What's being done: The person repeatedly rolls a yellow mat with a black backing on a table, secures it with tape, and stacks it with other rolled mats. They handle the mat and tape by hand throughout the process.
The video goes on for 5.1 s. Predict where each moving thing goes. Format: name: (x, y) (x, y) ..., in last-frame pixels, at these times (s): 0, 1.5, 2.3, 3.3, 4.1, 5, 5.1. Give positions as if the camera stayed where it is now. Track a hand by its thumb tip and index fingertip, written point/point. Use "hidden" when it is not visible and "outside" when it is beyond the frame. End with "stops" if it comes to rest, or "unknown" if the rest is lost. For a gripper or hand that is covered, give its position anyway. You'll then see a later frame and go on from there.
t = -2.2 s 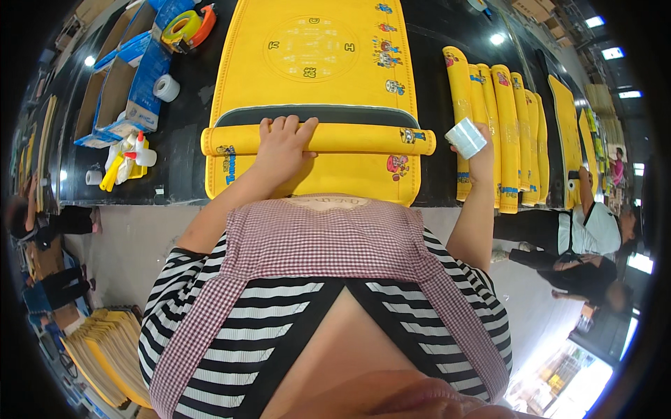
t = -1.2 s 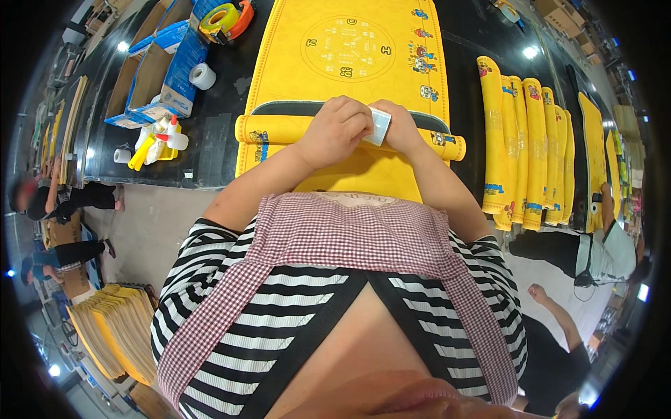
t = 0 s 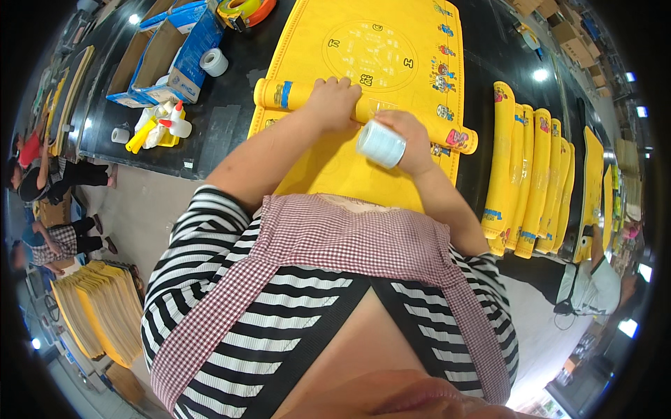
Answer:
yellow mat with black backing: (367, 111) (385, 48) (388, 37) (387, 41) (540, 167) (558, 218) (558, 218)
roll of clear tape: (382, 145) (382, 113) (384, 124) (378, 87) (477, 138) (471, 201) (470, 200)
left hand: (353, 124)/(357, 91) (359, 69)/(360, 52) (359, 96)/(361, 70) (358, 84)/(363, 59) (363, 161)/(382, 143) (295, 201)/(305, 188) (296, 200)/(304, 186)
right hand: (373, 145)/(376, 117) (375, 112)/(374, 89) (377, 128)/(376, 100) (370, 92)/(373, 71) (472, 134)/(469, 126) (482, 195)/(481, 186) (480, 186)/(483, 173)

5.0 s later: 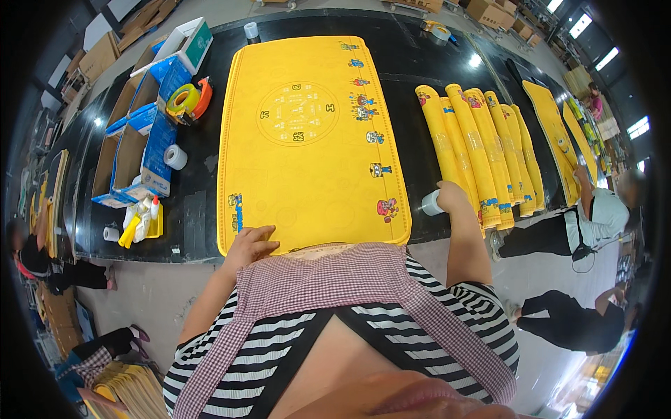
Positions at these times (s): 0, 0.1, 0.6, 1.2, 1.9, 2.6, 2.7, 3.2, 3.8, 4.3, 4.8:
yellow mat with black backing: (300, 122) (300, 122) (298, 124) (298, 124) (302, 127) (293, 121) (293, 134) (295, 73) (306, 118) (303, 120) (299, 127)
left hand: (272, 258)/(277, 245) (273, 257)/(276, 244) (242, 240)/(230, 221) (235, 229)/(226, 216) (233, 235)/(230, 227) (175, 182)/(184, 165) (132, 207)/(140, 181) (109, 27)/(107, 26) (240, 173)/(226, 154) (233, 210)/(221, 197) (229, 224)/(219, 218)
right hand: (442, 194)/(440, 186) (436, 186)/(435, 173) (396, 207)/(407, 193) (394, 207)/(408, 184) (394, 204)/(412, 180) (422, 146)/(417, 142) (460, 148)/(452, 138) (503, 56)/(515, 22) (387, 172)/(401, 153) (394, 194)/(400, 176) (397, 209)/(396, 194)

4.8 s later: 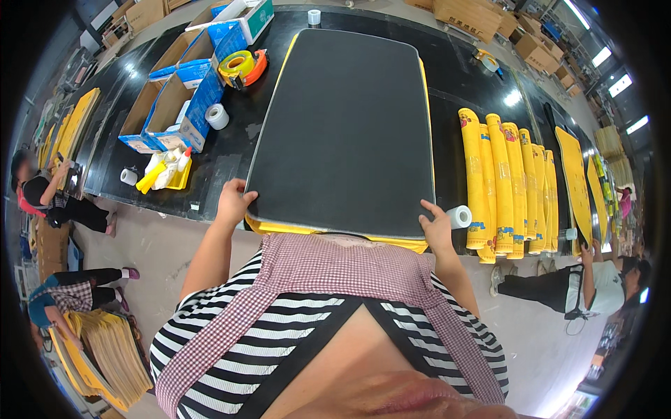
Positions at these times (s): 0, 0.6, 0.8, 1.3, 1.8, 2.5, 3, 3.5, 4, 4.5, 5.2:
yellow mat with black backing: (346, 117) (342, 119) (345, 128) (341, 151) (343, 160) (341, 159) (340, 158) (341, 155) (343, 156) (343, 153) (342, 145)
left hand: (256, 194)/(247, 186) (276, 171)/(277, 153) (310, 185)/(317, 167) (316, 204)/(320, 191) (316, 210)/(316, 205) (316, 199)/(300, 196) (301, 201)/(291, 199) (296, 194)/(282, 193) (289, 192)/(284, 188) (284, 195)/(284, 186) (308, 197)/(295, 167)
right hand: (421, 217)/(423, 202) (418, 190)/(422, 171) (389, 199)/(390, 180) (368, 212)/(365, 197) (368, 215)/(364, 212) (382, 218)/(375, 208) (392, 217)/(380, 204) (398, 210)/(409, 210) (401, 214)/(407, 207) (408, 211)/(407, 201) (390, 207)/(403, 179)

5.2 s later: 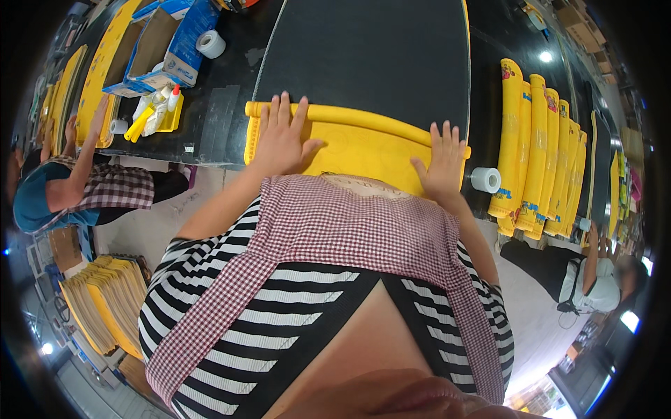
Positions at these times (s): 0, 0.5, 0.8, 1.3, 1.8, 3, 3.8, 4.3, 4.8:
yellow mat with black backing: (365, 75) (369, 47) (369, 44) (371, 85) (377, 87) (370, 75) (382, 36) (382, 51) (373, 130)
left hand: (319, 133)/(305, 98) (343, 48)/(337, 31) (339, 69)/(337, 50) (327, 105)/(329, 84) (338, 67)/(339, 45) (277, 62)/(273, 59) (371, 45)/(363, 26) (349, 64)/(353, 39) (337, 149)/(352, 113)
right hand: (414, 153)/(434, 124) (422, 104)/(428, 86) (410, 96)/(427, 68) (413, 124)/(415, 106) (397, 127)/(399, 101) (463, 116)/(466, 109) (405, 58)/(409, 38) (398, 71)/(405, 50) (374, 149)/(383, 109)

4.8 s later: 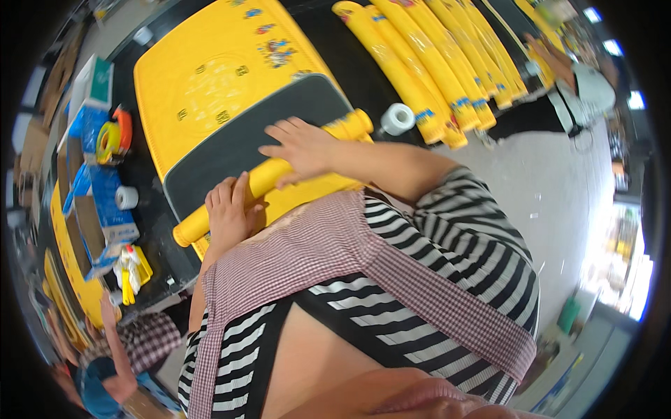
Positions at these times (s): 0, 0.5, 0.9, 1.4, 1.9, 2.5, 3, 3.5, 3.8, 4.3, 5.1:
yellow mat with black backing: (270, 170) (252, 134) (255, 142) (276, 181) (270, 187) (278, 201) (272, 196) (272, 186) (270, 188) (260, 188) (264, 185)
roll of clear tape: (397, 119) (397, 119) (397, 119) (397, 119) (397, 119) (397, 119) (397, 119) (398, 120) (413, 83) (271, 163) (272, 186)
left hand: (258, 206)/(244, 173) (241, 159)/(229, 132) (250, 167)/(235, 142) (280, 201)/(258, 174) (283, 204)/(260, 178) (208, 247)/(195, 242) (267, 210)/(259, 190) (264, 198)/(258, 176) (267, 195)/(260, 173) (263, 191)/(248, 165) (261, 151)/(259, 145)
right hand: (281, 184)/(265, 147) (266, 142)/(258, 113) (276, 148)/(267, 124) (304, 184)/(285, 159) (365, 112)/(359, 102) (372, 133)/(364, 118) (361, 125)/(358, 109) (407, 110)/(393, 105) (399, 81)/(395, 74) (273, 168)/(267, 159) (264, 170)/(254, 130)

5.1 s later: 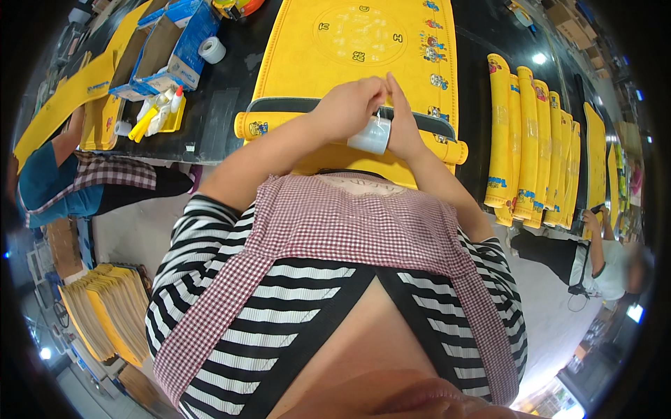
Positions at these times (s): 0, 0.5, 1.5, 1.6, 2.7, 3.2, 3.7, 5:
yellow mat with black backing: (354, 130) (350, 135) (351, 80) (351, 79) (356, 55) (359, 32) (398, 92) (516, 125)
roll of clear tape: (370, 134) (357, 158) (357, 81) (358, 72) (373, 34) (357, 45) (421, 90) (473, 159)
left hand: (377, 103)/(378, 97) (347, 95)/(345, 89) (336, 92)/(343, 67) (336, 89)/(344, 65) (347, 72)/(352, 49) (350, 41)/(349, 28) (391, 108)/(394, 72) (292, 140)/(291, 139)
right hand: (364, 119)/(379, 84) (360, 147)/(363, 105) (351, 92)/(353, 72) (350, 86)/(352, 68) (361, 50)/(367, 34) (356, 53)/(357, 34) (417, 90)/(411, 78) (490, 148)/(486, 132)

